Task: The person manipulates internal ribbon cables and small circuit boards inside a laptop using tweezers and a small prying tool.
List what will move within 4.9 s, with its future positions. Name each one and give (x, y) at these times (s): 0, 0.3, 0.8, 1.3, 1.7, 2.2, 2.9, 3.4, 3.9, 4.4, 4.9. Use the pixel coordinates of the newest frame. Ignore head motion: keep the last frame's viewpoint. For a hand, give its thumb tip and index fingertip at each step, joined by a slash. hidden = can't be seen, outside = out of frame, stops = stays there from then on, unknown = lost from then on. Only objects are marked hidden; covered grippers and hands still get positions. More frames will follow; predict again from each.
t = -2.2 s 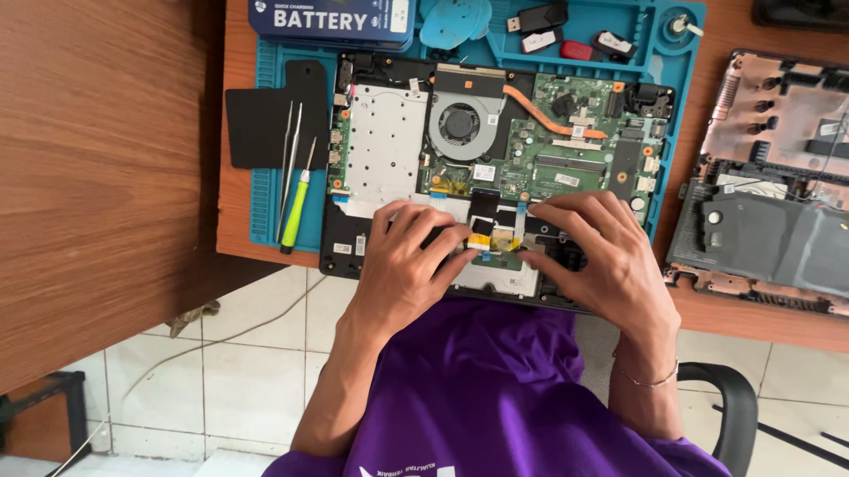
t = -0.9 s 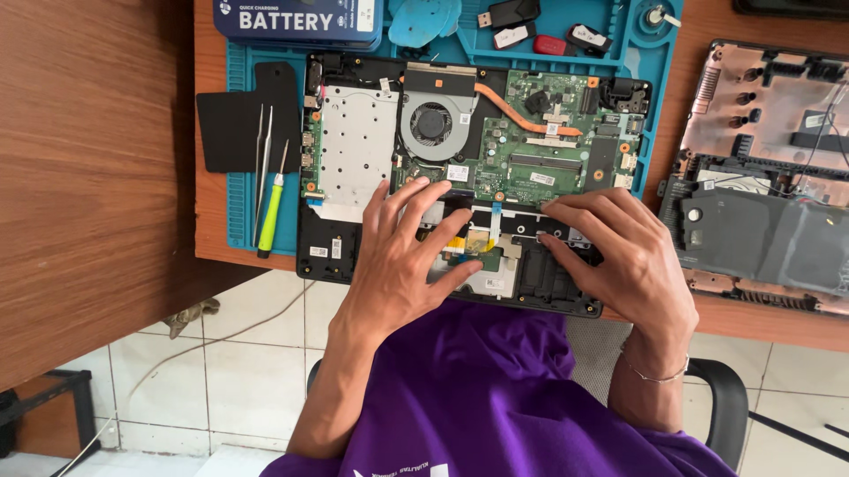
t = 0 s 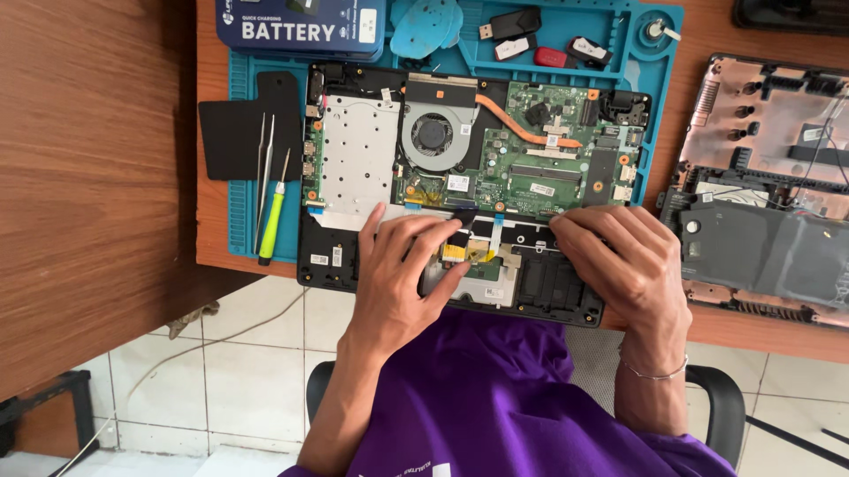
left hand: (466, 266)/(456, 225) (465, 270)/(455, 245) (459, 262)/(449, 246) (413, 238)/(407, 229) (411, 233)/(403, 218) (407, 211)/(403, 192) (402, 208)/(400, 191) (400, 210)/(398, 194) (400, 209)/(396, 193) (410, 203)/(409, 191) (411, 206)/(409, 192)
right hand: (558, 231)/(560, 224) (558, 232)/(559, 227) (555, 233)/(561, 226) (555, 226)/(565, 222) (536, 229)/(540, 214) (432, 219)/(425, 179) (420, 201)/(404, 169) (411, 193)/(388, 145) (407, 192)/(390, 142) (421, 197)/(401, 144) (422, 195)/(407, 137)

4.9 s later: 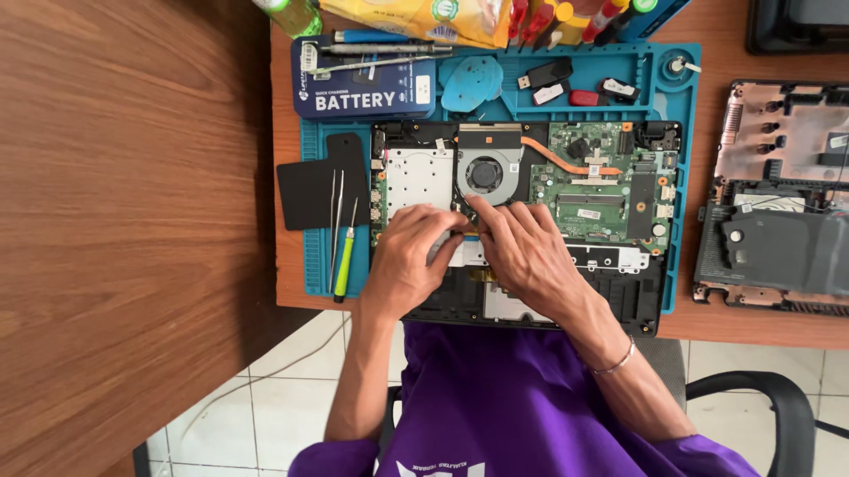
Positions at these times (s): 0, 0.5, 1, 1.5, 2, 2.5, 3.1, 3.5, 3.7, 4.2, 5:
left hand: (465, 238)/(464, 225) (469, 240)/(465, 222) (472, 235)/(468, 219) (471, 232)/(469, 218) (476, 239)/(469, 219) (479, 232)/(476, 213) (475, 229)/(482, 207) (463, 230)/(481, 207) (472, 228)/(479, 206) (473, 230)/(475, 216) (475, 231)/(478, 218)
right hand: (477, 228)/(464, 180) (474, 224)/(460, 174) (476, 232)/(469, 172) (487, 231)/(480, 175) (484, 222)/(472, 174) (485, 221)/(472, 171) (485, 224)/(475, 171) (485, 224)/(475, 170) (487, 224)/(477, 171) (487, 225)/(477, 172) (492, 226)/(484, 177)

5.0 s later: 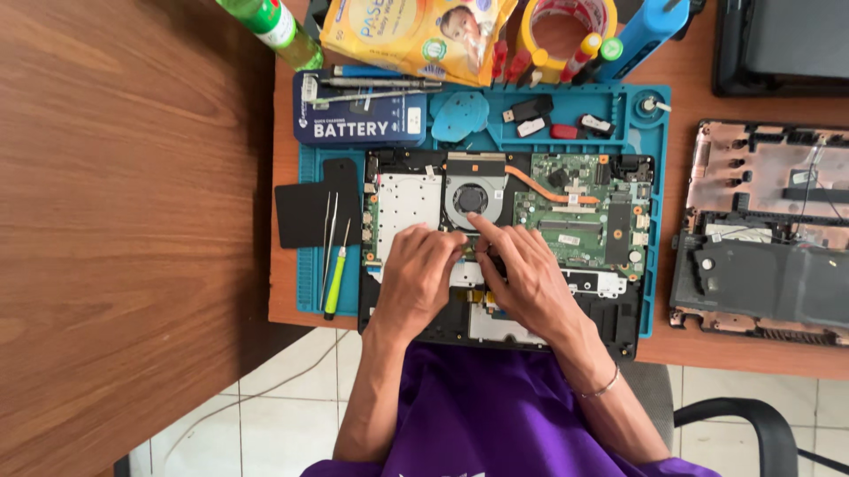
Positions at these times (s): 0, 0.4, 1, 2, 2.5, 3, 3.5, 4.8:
left hand: (460, 252)/(461, 240) (456, 249)/(461, 235) (457, 240)/(454, 235) (455, 253)/(462, 240) (456, 253)/(464, 243) (455, 251)/(463, 247) (475, 267)/(479, 261) (456, 258)/(460, 252)
right hand: (473, 247)/(465, 202) (475, 260)/(465, 219) (485, 277)/(477, 261) (465, 245)/(478, 244) (466, 253)/(467, 238) (469, 256)/(467, 242) (474, 258)/(463, 236) (480, 261)/(479, 248)

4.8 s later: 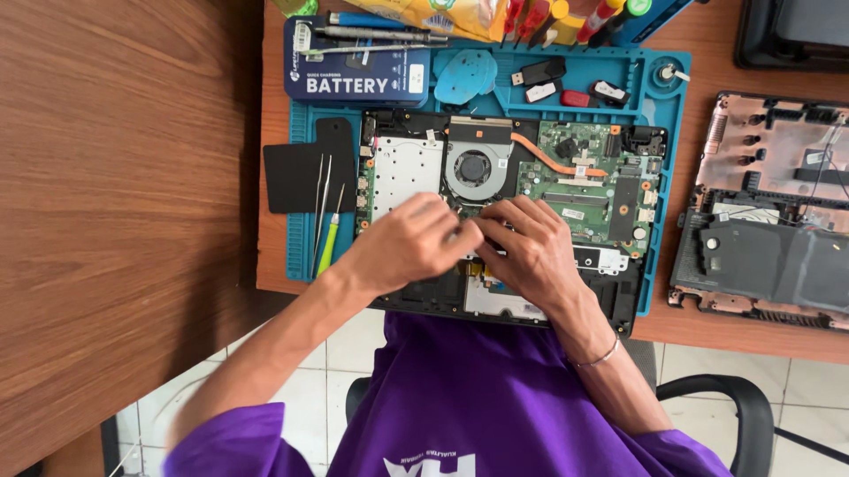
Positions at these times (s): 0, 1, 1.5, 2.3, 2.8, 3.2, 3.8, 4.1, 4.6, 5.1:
left hand: (452, 235)/(457, 229) (439, 252)/(440, 241) stops
right hand: (477, 239)/(477, 225) (559, 233)/(499, 279) (582, 220)/(500, 266) (565, 233)/(496, 264) (561, 240)/(496, 259) (558, 244)/(493, 257) (550, 248)/(490, 253) stops

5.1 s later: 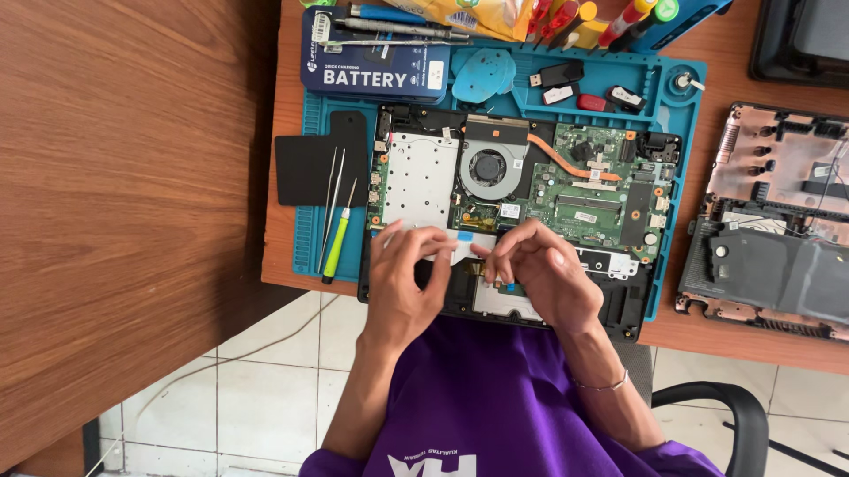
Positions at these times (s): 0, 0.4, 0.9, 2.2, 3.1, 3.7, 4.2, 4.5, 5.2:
white ribbon cable with blue ends: (456, 250) (449, 251) (417, 248) (420, 251) (433, 248) (416, 247) (399, 246) (383, 245) (381, 247)
left hand: (447, 250)/(442, 238) (436, 250)/(434, 241) (357, 254)/(352, 236) (369, 238)/(390, 225) (390, 235)/(394, 240) (363, 225)/(375, 214) (373, 245)/(363, 233) (375, 254)/(370, 236) (372, 257)/(367, 242)
right hand: (559, 251)/(502, 251) (558, 256)/(507, 255) (562, 261)/(519, 260) (461, 262)/(464, 234) (458, 263)/(461, 233) (456, 262)/(457, 239) (423, 270)/(410, 240) (405, 273)/(390, 242) (401, 273)/(386, 247)

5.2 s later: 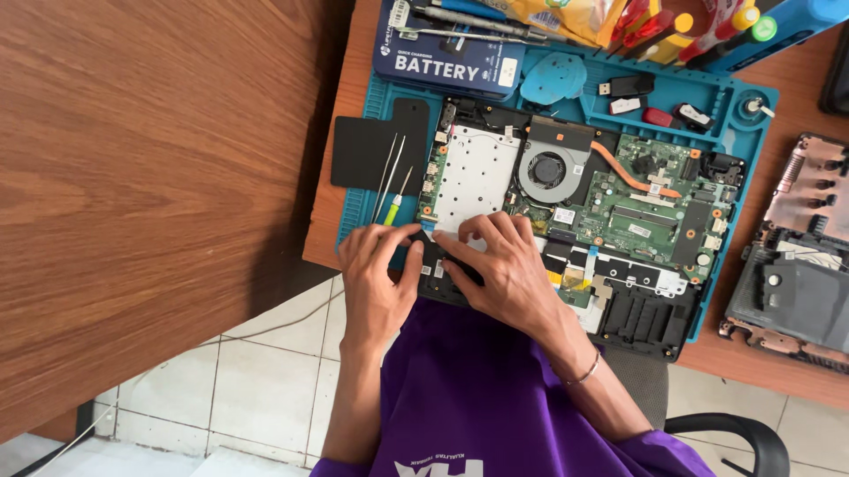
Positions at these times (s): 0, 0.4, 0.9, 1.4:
white ribbon cable with blue ends: (432, 235) (439, 232) (450, 238) (468, 246)
left hand: (421, 244)/(418, 228) (424, 243)/(416, 224) (433, 241)/(420, 225) (439, 244)/(423, 231)
right hand: (447, 264)/(437, 235) (446, 266)/(435, 236) (461, 261)/(460, 228) (496, 263)/(496, 230)

